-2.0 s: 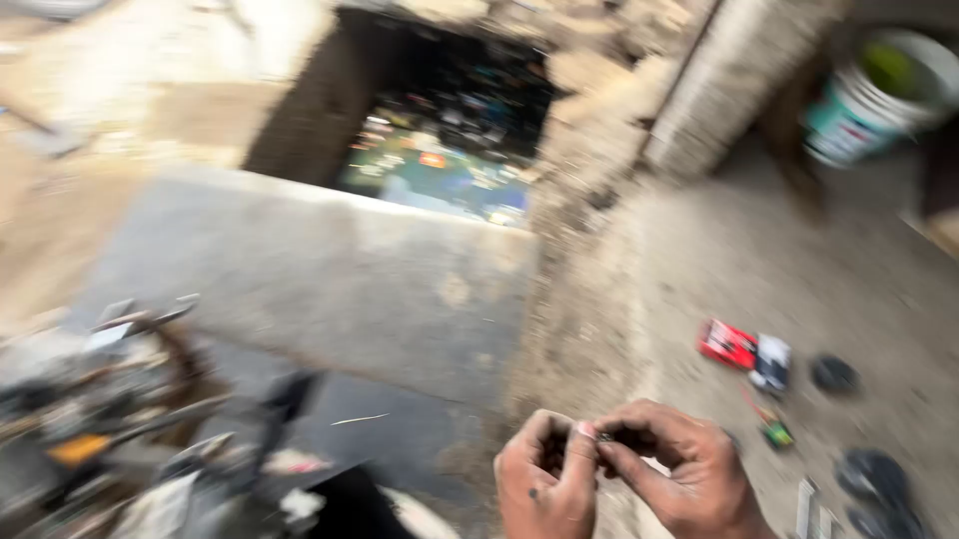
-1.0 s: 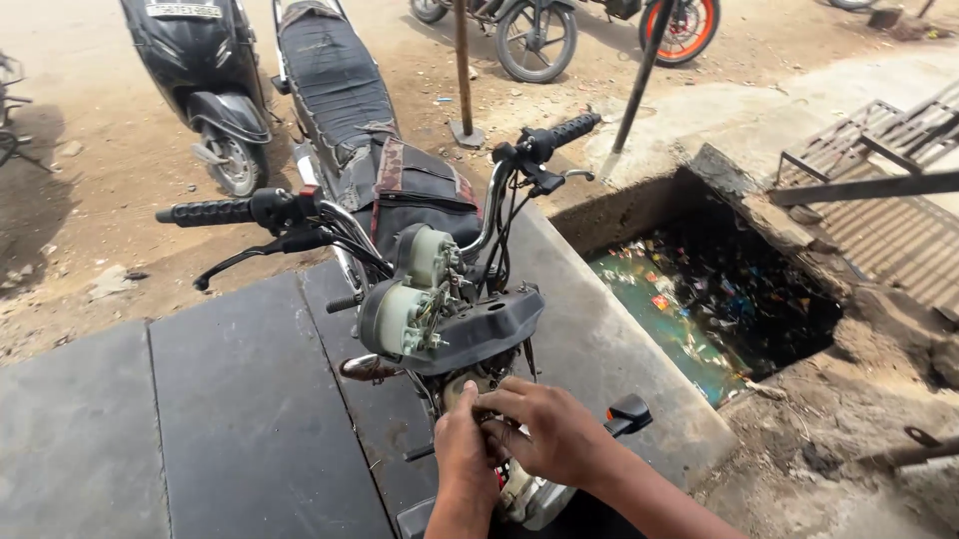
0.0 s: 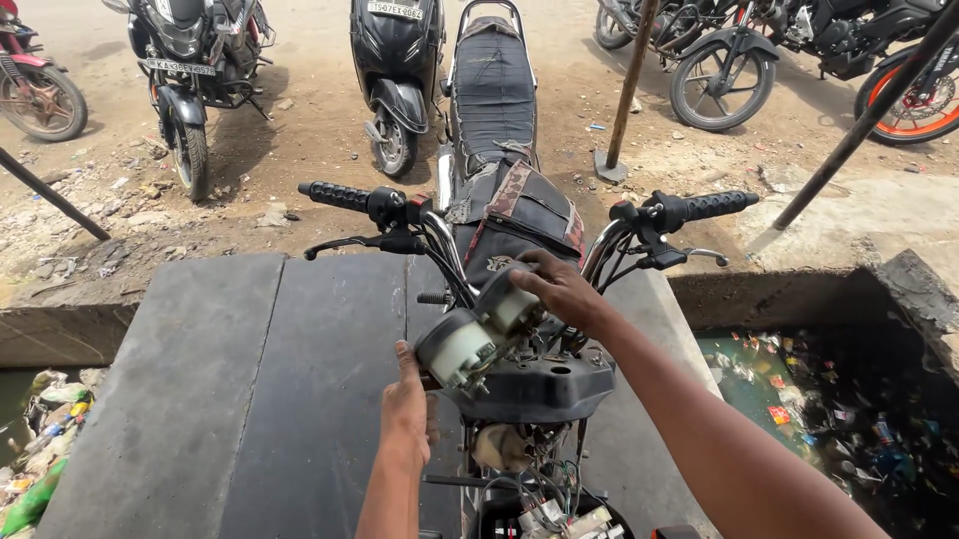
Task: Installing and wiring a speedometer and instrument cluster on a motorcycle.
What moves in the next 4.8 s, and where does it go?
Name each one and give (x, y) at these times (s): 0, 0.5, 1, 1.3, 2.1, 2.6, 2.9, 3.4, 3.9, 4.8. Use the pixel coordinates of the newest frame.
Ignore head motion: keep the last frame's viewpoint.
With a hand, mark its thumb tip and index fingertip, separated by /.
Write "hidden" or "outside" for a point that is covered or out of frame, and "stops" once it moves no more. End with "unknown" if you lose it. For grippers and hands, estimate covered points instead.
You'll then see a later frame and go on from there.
twin-dial instrument cluster: (479, 325) (482, 318) (480, 320) (473, 318) (488, 319) (493, 314) (517, 325) (520, 309) (531, 309) hidden
motorcycle with chrome handlebar: (517, 284) (517, 284) (503, 286) (504, 284) (517, 295) (533, 297) (540, 305) (530, 296) (549, 302) (543, 336)
left hand: (398, 342)/(427, 391) (435, 309)/(411, 360) (447, 308)/(426, 362) (447, 309)/(437, 362) (441, 313)/(423, 365) (430, 308)/(423, 356) (452, 321)/(443, 368) (452, 297)/(449, 347) (465, 299)/(462, 351) unknown
right hand: (517, 276)/(516, 263) (412, 209)/(440, 175) (385, 204)/(394, 172) (383, 201)/(400, 168) (417, 220)/(443, 154) (696, 175)/(710, 198) (722, 192)/(738, 221) (717, 182)/(722, 206) (717, 181)/(726, 212) (712, 314)/(692, 305)

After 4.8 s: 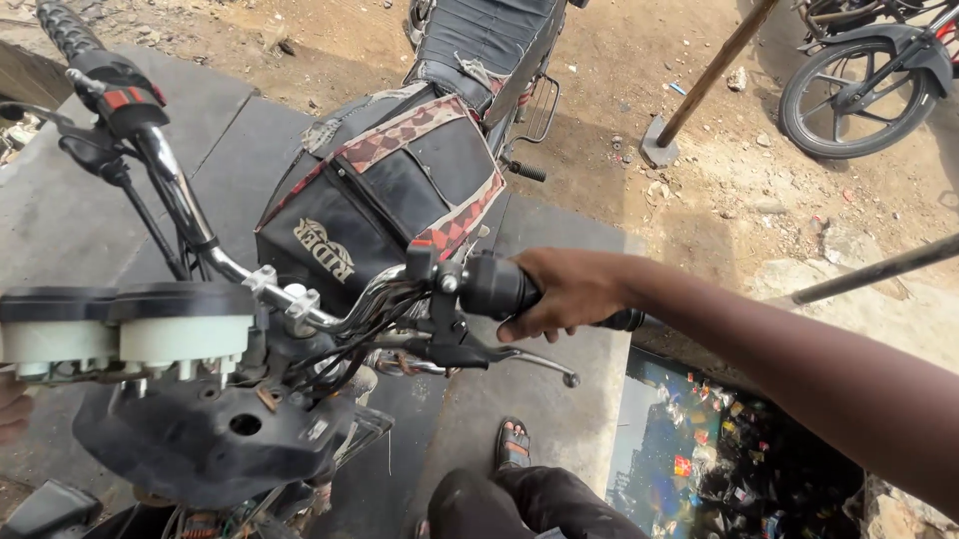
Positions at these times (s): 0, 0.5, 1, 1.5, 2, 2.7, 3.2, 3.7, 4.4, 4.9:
twin-dial instrument cluster: hidden hidden (110, 354) (149, 297) (218, 187) (262, 167) (255, 155) (211, 153) (282, 136) (295, 144)
motorcycle with chrome handlebar: (322, 277) (372, 239) (328, 269) (275, 288) (331, 239) (387, 207) (361, 182) (192, 115) stops
right hand: (505, 338)/(511, 314) (522, 333)/(518, 306) (499, 328)/(492, 303) (524, 294)/(529, 274) (582, 192)/(592, 178) (614, 173)/(637, 164) (612, 153)/(626, 84) (293, 186)/(312, 165) (260, 155)/(274, 188) (281, 181)/(284, 208)

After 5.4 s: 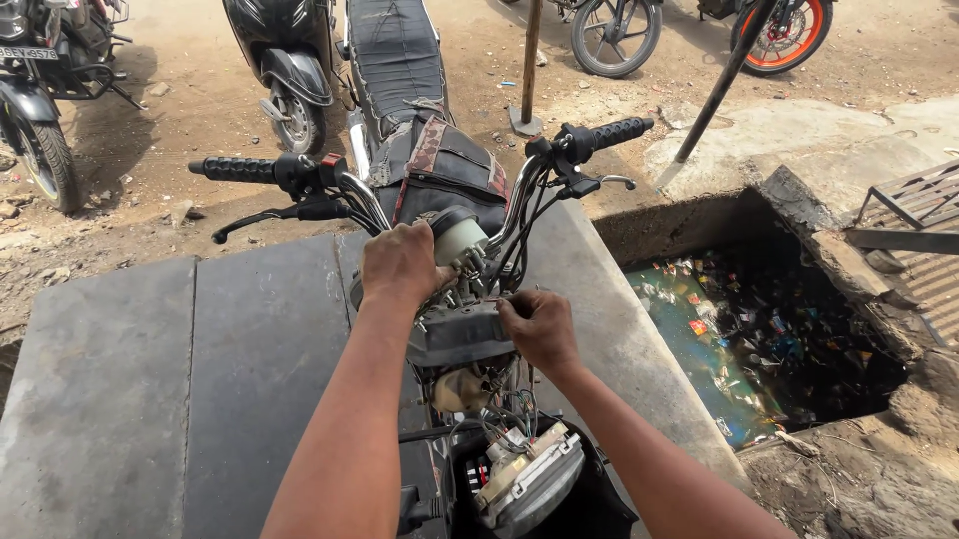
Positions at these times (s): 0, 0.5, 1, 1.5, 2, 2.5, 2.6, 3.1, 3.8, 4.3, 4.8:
twin-dial instrument cluster: (450, 243) (429, 274) (412, 277) (414, 269) (415, 265) (423, 265) (423, 263) (417, 264) (428, 260) stops
small dashboard bulb: hidden hidden hidden hidden hidden hidden hidden (577, 341) (489, 285) (483, 271) (488, 280)
left hand: (453, 273)/(419, 249) (477, 293)/(492, 299) (447, 276)/(464, 301) (472, 288)/(474, 300) (466, 276)/(474, 297) (469, 276)/(480, 300) (471, 278)/(482, 301) (460, 276)/(477, 290) (462, 270)/(482, 278) (472, 269)/(487, 284) (478, 266)/(487, 285)
right hand: (500, 299)/(502, 310) (480, 265)/(492, 264) (455, 286)/(463, 264) (491, 304)/(484, 287) (485, 301)/(494, 287) (494, 289)/(515, 297) (503, 274)/(526, 286) (577, 324)/(570, 329) (495, 299)/(494, 293) (491, 280)/(488, 271) (496, 290)/(499, 283)

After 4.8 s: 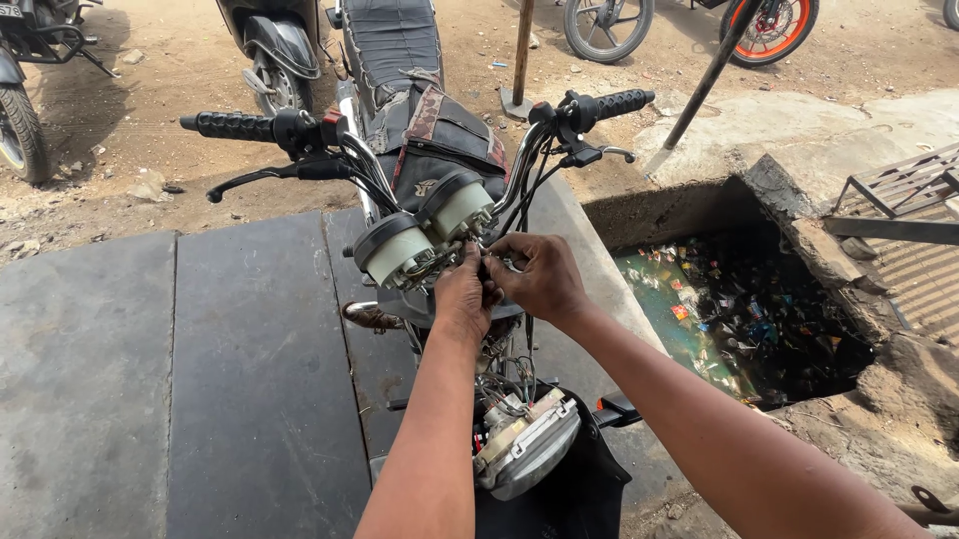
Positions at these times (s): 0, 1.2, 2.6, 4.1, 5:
twin-dial instrument cluster: (424, 229) (403, 239) (425, 251) (427, 240) (436, 242)
small dashboard bulb: (484, 252) hidden hidden hidden (504, 234)
left hand: (471, 240)/(480, 259) (298, 127)/(301, 154) (360, 131)/(333, 144) (345, 100)/(298, 107) (376, 162)/(384, 198)
right hand: (492, 262)/(495, 255) (495, 216)/(501, 225) (446, 177)/(466, 192) (453, 174)/(469, 191) (482, 160)/(475, 177)

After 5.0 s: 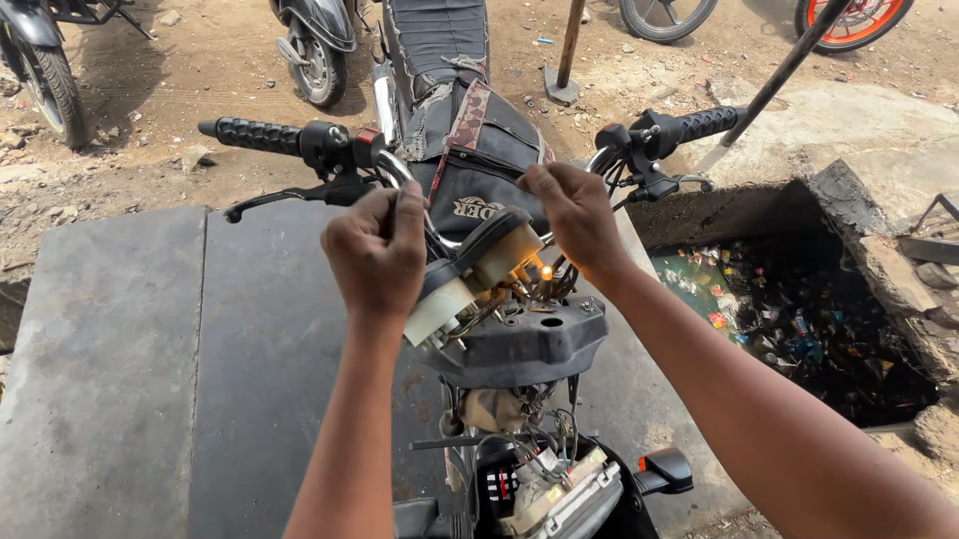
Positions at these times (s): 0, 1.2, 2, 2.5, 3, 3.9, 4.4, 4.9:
left hand: (407, 184)/(415, 223) (402, 304)/(455, 341) (458, 327)/(453, 327) (452, 327)/(449, 330) (444, 321)/(448, 336) (434, 335)/(454, 328) (387, 364)/(434, 335) (378, 366)/(427, 336)
right hand: (529, 178)/(520, 196) (464, 326)/(469, 317) (481, 326)/(468, 309) (479, 316)/(472, 303) (459, 329)/(476, 319) (479, 346)/(487, 324) (484, 339)/(494, 315) (483, 337)/(493, 314)

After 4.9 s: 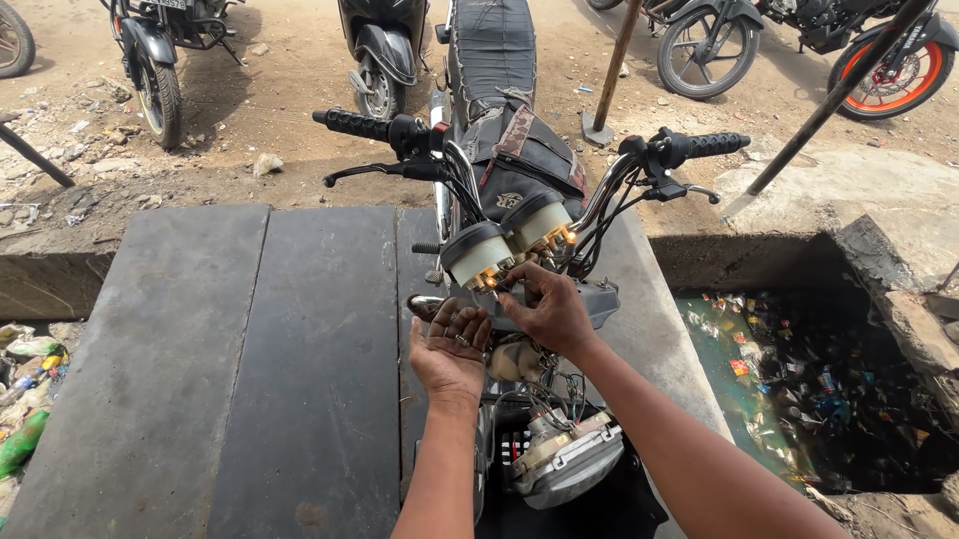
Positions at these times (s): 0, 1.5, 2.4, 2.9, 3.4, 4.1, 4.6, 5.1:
small dashboard bulb: (458, 338) (439, 308) (490, 288) (490, 289) (513, 293) (507, 297) hidden hidden
left hand: (413, 321)/(455, 301) (376, 295)/(429, 272) (495, 288)/(491, 284) (500, 293)/(493, 294) (502, 302)/(496, 297) (508, 300)/(500, 309) (467, 317)/(474, 340) (530, 332)/(540, 363)
right hand: (502, 299)/(511, 283) (507, 299)/(511, 284) (507, 300)/(508, 286) (509, 301)/(511, 287) (516, 306)/(510, 291) (518, 307)/(506, 296) (518, 327)/(514, 302) (607, 371)/(605, 364)

